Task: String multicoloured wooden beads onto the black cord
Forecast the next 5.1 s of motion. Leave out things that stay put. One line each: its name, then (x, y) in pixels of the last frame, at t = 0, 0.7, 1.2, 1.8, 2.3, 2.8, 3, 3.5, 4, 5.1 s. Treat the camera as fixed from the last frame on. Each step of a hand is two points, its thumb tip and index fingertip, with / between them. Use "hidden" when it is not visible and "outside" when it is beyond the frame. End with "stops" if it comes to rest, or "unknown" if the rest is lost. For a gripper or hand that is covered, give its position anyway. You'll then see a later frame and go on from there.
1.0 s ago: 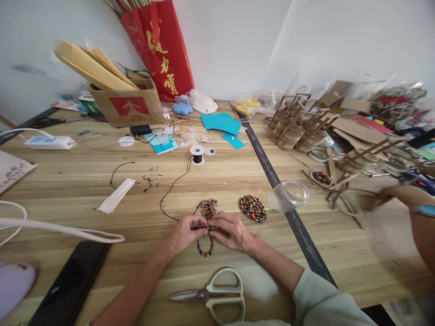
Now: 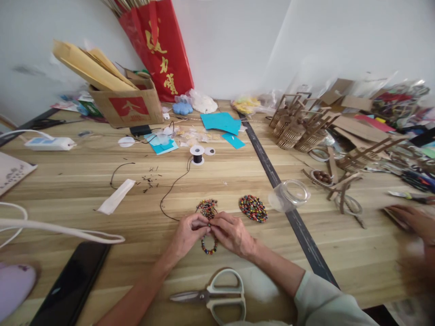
multicoloured bead bracelet on black cord: (209, 240) (209, 237) (209, 237) (210, 237) (210, 238) (211, 234) (210, 233) (210, 233) (207, 237) (200, 238)
right hand: (212, 228)/(208, 226) (214, 226)/(212, 227) (213, 225)/(212, 227) (214, 227)/(212, 230) (215, 226)/(212, 229) (217, 219)/(215, 219) (219, 217)/(214, 217) (214, 225)/(212, 226) (213, 224)/(213, 225) (213, 220)/(214, 223)

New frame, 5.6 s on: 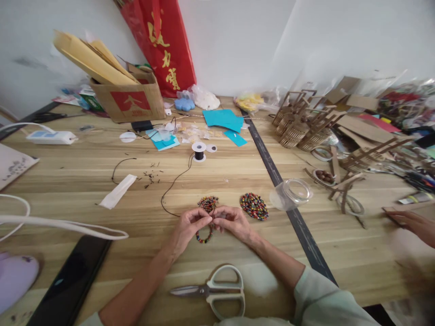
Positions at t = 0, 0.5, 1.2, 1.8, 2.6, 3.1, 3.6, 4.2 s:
left hand: (214, 219)/(210, 223) (215, 222)/(211, 225) (214, 223)/(209, 224) (216, 223)/(210, 225) (215, 223)/(212, 225) (214, 222)/(210, 224) (215, 221)/(209, 223) (217, 230)/(214, 230)
right hand: (213, 221)/(211, 217) (214, 221)/(214, 222) (214, 220)/(213, 219) (213, 222)/(213, 225) (215, 218)/(216, 222) (214, 220)/(215, 216) (213, 225)/(210, 225) (214, 226)/(208, 226)

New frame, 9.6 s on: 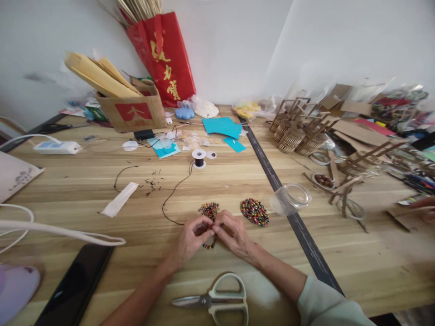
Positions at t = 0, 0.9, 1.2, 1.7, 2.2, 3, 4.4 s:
right hand: (215, 227)/(215, 233) (212, 228)/(214, 226) (212, 227)/(213, 229) (212, 228)/(213, 230) (214, 229)/(214, 231) (214, 230)/(210, 223) (215, 225)/(216, 229)

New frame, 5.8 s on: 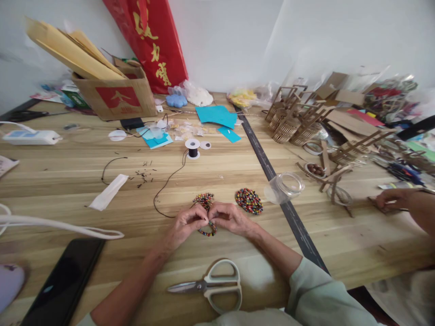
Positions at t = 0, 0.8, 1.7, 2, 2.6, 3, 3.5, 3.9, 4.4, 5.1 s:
multicoloured bead bracelet on black cord: (207, 227) (207, 230) (206, 234) (205, 235) (204, 239) (204, 239) (204, 236) (203, 235) (204, 232) (204, 230)
right hand: (209, 222)/(211, 224) (210, 222)/(210, 224) (210, 218)/(210, 220) (214, 218)/(208, 222) (209, 224)/(203, 223) (211, 221)/(204, 218) (209, 221)/(204, 220) (210, 221)/(207, 223) (211, 225)/(205, 226) (207, 218)/(207, 220)

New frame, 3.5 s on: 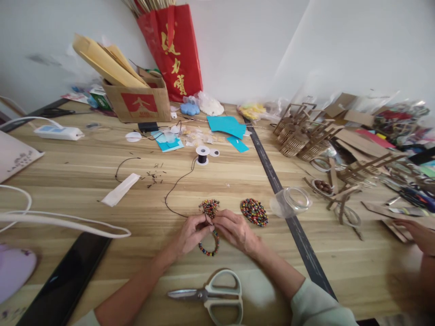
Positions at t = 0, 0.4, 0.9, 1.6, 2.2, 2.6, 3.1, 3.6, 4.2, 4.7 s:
multicoloured bead bracelet on black cord: (209, 242) (209, 240) (209, 237) (209, 235) (211, 239) (210, 240) (210, 239) (208, 236) (207, 233) (205, 232)
left hand: (215, 227)/(212, 232) (215, 224)/(212, 229) (214, 224)/(212, 227) (212, 224)/(211, 224) (210, 225)/(211, 226) (210, 224)/(212, 227) (211, 223)/(212, 226) (210, 221)/(209, 226) (210, 222)/(208, 224) (213, 219)/(210, 224)
right hand: (215, 227)/(210, 225) (216, 227)/(212, 228) (217, 231)/(210, 231) (214, 224)/(213, 226) (213, 225)/(215, 230) (214, 224)/(211, 224) (214, 224)/(213, 226) (214, 225)/(215, 228) (214, 227)/(216, 227) (213, 227)/(216, 234)

